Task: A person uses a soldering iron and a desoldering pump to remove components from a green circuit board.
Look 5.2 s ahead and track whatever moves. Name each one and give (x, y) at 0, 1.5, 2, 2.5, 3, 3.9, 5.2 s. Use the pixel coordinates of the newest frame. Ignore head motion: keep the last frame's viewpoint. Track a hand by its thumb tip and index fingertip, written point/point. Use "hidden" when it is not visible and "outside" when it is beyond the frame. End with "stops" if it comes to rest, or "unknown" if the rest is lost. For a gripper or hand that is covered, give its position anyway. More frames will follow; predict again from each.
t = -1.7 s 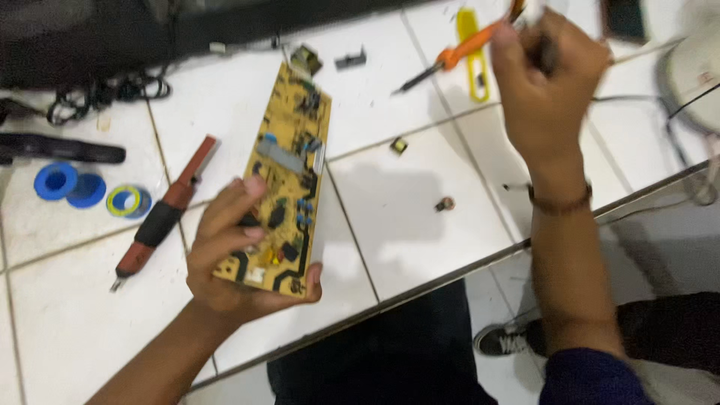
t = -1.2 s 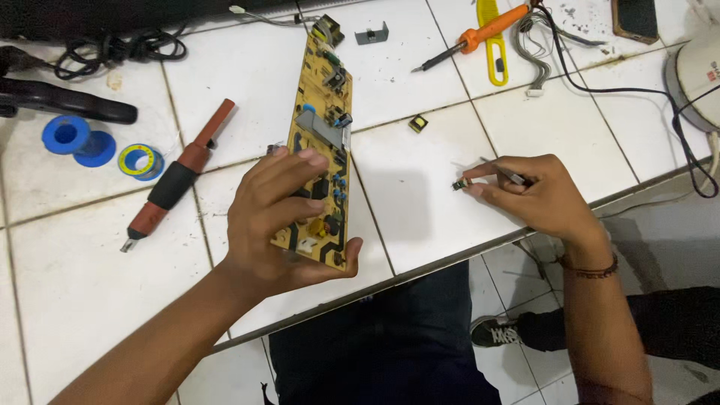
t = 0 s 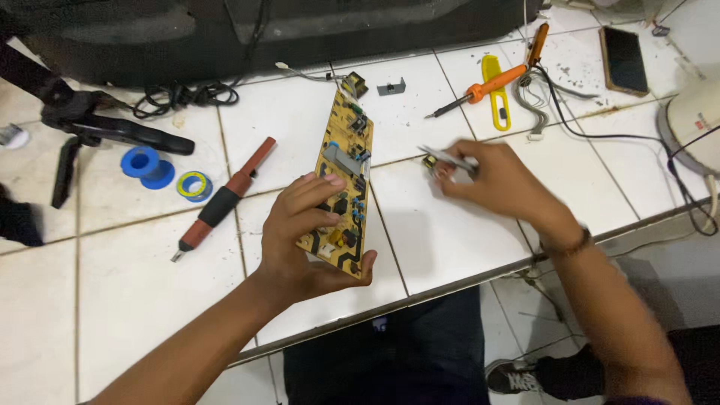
long yellow and green circuit board: (347, 180) (346, 165) (334, 153) (321, 157) (329, 166) (325, 165) (338, 186)
metal tweezers: (450, 160) (443, 180) (441, 165) (420, 165) (401, 168) (406, 163) (442, 194)
small copper coil inductor: (443, 172) (375, 77) stops
left hand: (378, 259)/(335, 224) (283, 282)/(226, 197) (193, 207)/(277, 169) (189, 174)/(261, 166) (216, 171)/(258, 153) (204, 178)/(264, 144) (205, 210)/(255, 183)
right hand: (441, 189)/(440, 181) (429, 153)/(429, 133) (428, 125)/(421, 99) (396, 145)/(384, 118) (387, 160)/(366, 134) (393, 155)/(378, 132) (430, 149)/(415, 149)

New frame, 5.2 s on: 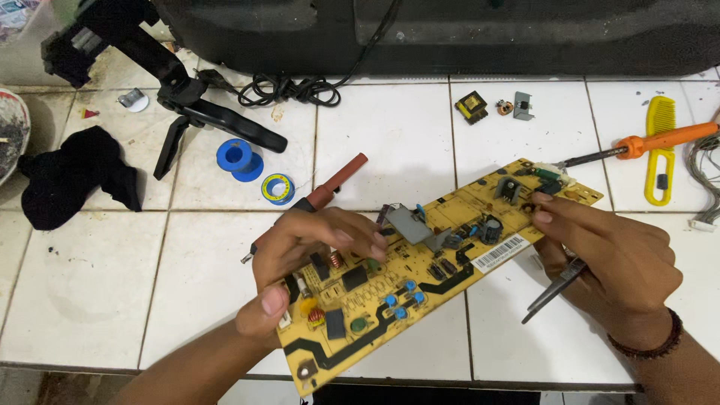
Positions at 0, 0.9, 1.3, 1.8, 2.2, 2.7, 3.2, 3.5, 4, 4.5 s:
long yellow and green circuit board: (433, 259) (479, 224) (481, 268) (410, 155) (416, 165) (426, 175) (441, 188) (434, 185) (413, 179) (423, 186)
metal tweezers: (557, 287) (598, 295) (584, 315) (545, 242) (469, 244) (460, 248) (469, 259) (451, 252) (470, 249) (468, 253)
left hand: (282, 299)/(343, 253) (288, 185)/(438, 193) (369, 237)/(472, 322) (366, 209)/(435, 215) (377, 220)/(439, 225) (387, 231)/(438, 245) (403, 241)/(449, 243) (398, 230)/(441, 246) (378, 209)/(439, 233) (383, 215)/(439, 233)
right hand: (556, 222)/(537, 220) (592, 221)/(591, 217) (580, 264)/(583, 242) (483, 259)/(508, 225) (474, 258)/(460, 235) (471, 262)/(448, 246) (469, 272)/(442, 261) (463, 248)/(453, 244) (466, 260)/(442, 256) (466, 263)/(439, 261)

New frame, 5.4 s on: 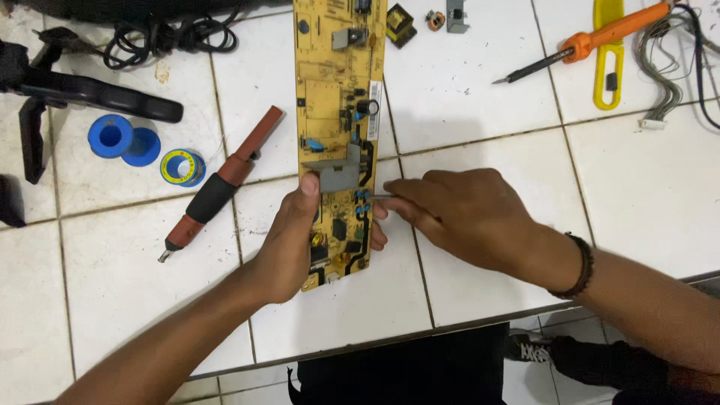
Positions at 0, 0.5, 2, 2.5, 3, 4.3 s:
long yellow and green circuit board: (338, 129) (351, 138) (357, 128) (340, 125) (348, 139) (338, 140)
metal tweezers: (388, 197) (395, 203) (412, 203) (386, 200) (393, 211) (419, 196)
left hand: (305, 181)/(381, 223) (304, 166)/(385, 183) (326, 206)/(377, 195) (297, 199)/(371, 194) (316, 183)/(380, 198) (306, 187)/(379, 191)
right hand: (397, 210)/(393, 194) (393, 205)/(402, 194) (427, 207)/(393, 196) (401, 207)/(388, 195) (414, 221)/(395, 202) (420, 212)/(399, 183)

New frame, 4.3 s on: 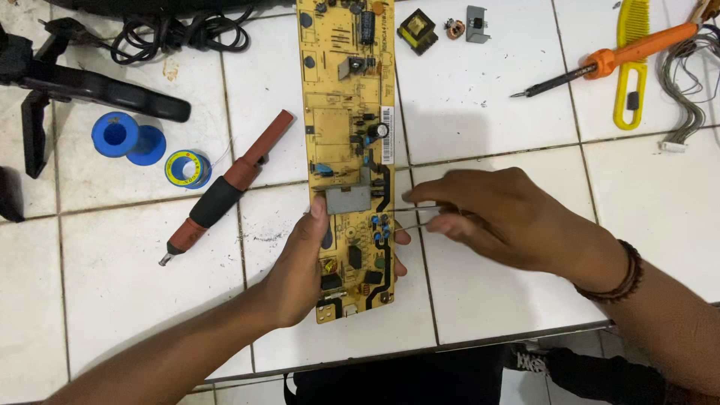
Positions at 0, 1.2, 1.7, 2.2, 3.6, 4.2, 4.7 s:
long yellow and green circuit board: (351, 152) (347, 153) (363, 158) (365, 163) (375, 161) (361, 161) (354, 153)
metal tweezers: (433, 216) (428, 232) (429, 227) (428, 230) (423, 236) (402, 235) (420, 222)
left hand: (316, 202)/(390, 205) (318, 206)/(389, 218) (338, 229)/(396, 227) (337, 234)/(389, 223) (342, 236)/(392, 254) (324, 221)/(392, 223) (296, 211)/(394, 213)
right hand: (433, 233)/(413, 201) (419, 263)/(407, 234) (421, 251)/(413, 222) (414, 251)/(405, 244) (414, 259)/(408, 256) (420, 229)/(416, 229) (422, 240)/(414, 212)

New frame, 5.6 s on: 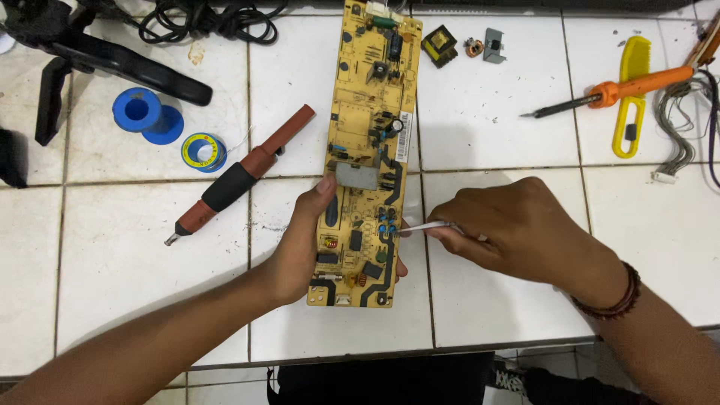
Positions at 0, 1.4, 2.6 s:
long yellow and green circuit board: (368, 155) (348, 150) (344, 145)
metal tweezers: (441, 225) (408, 232) (428, 235)
left hand: (331, 177)/(402, 201) (327, 196)/(388, 225) (322, 203)/(384, 212)
right hand: (435, 236)/(447, 239) (427, 244)/(415, 228) (424, 250)/(406, 234)

